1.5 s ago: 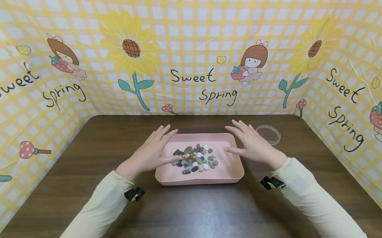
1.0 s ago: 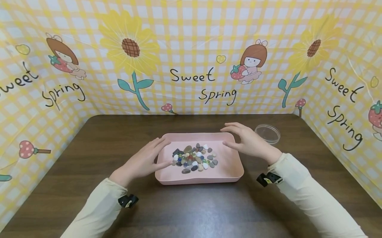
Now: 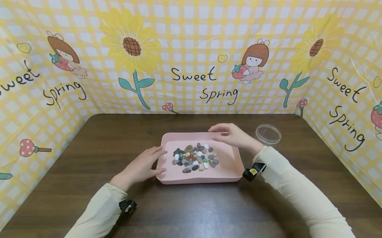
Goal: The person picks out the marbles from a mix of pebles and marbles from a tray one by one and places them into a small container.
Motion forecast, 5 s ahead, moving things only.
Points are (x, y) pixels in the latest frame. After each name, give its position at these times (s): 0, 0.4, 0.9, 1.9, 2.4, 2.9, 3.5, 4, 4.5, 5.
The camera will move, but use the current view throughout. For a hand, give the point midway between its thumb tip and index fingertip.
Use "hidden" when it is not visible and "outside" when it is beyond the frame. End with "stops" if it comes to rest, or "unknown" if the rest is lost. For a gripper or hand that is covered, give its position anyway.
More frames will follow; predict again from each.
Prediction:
clear greenish glass marble: (195, 149) (195, 149) (195, 149) (195, 149) (195, 149) (196, 149) (196, 149) (197, 147) (198, 143) (201, 142)
right hand: (204, 134) (199, 133) (195, 135) (191, 142) (191, 147) (191, 148) (191, 148) (192, 145) (193, 141) (197, 141)

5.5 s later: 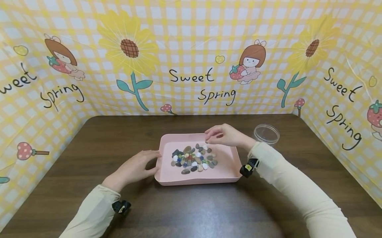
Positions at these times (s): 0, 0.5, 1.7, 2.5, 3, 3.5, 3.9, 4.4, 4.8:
clear greenish glass marble: (206, 141) (212, 141) (228, 139) (242, 133) (248, 131) (255, 128) (262, 126) (269, 123) (271, 124)
right hand: (201, 141) (207, 141) (222, 140) (235, 133) (242, 131) (248, 129) (253, 126) (261, 124) (263, 124)

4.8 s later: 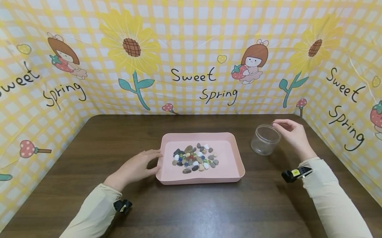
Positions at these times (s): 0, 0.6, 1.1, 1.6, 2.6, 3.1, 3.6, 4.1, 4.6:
right hand: (264, 123) (265, 126) (265, 128) (265, 128) (259, 120) (243, 120) (228, 122) (218, 124) (208, 129)

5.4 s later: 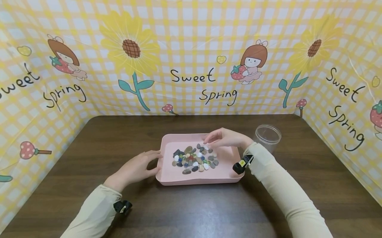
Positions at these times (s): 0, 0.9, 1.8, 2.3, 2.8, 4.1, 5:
yellow-green glass marble: (208, 162) (208, 162) (208, 162) (208, 162) (207, 162) (210, 147) (219, 141)
right hand: (201, 145) (202, 159) (201, 161) (201, 161) (201, 161) (205, 146) (213, 141)

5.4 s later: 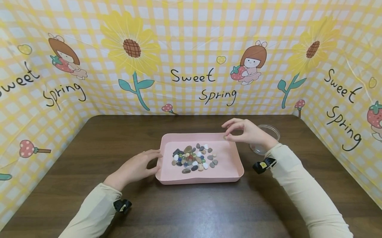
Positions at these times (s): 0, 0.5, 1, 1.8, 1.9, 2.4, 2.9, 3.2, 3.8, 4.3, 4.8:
yellow-green glass marble: (226, 138) (234, 134) (242, 132) (255, 129) (257, 128) (261, 128) (260, 133) (259, 134) hidden hidden hidden
right hand: (219, 138) (228, 134) (235, 132) (250, 128) (252, 128) (255, 128) (254, 133) (253, 134) (254, 127) (240, 124) (223, 127)

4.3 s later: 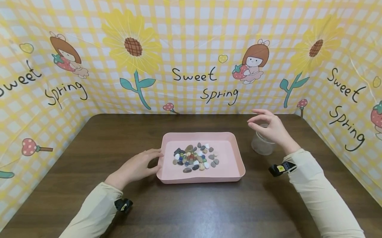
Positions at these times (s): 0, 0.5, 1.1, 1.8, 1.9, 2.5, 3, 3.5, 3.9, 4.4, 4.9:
blue glass marble: (204, 156) (204, 156) (204, 156) (204, 156) (204, 156) (204, 156) (204, 156) (204, 157) (204, 157) (204, 151) (205, 147)
right hand: (242, 124) (225, 126) (209, 133) (202, 140) (202, 141) (199, 151) (198, 155) (199, 156) (199, 155) (198, 151) (200, 146)

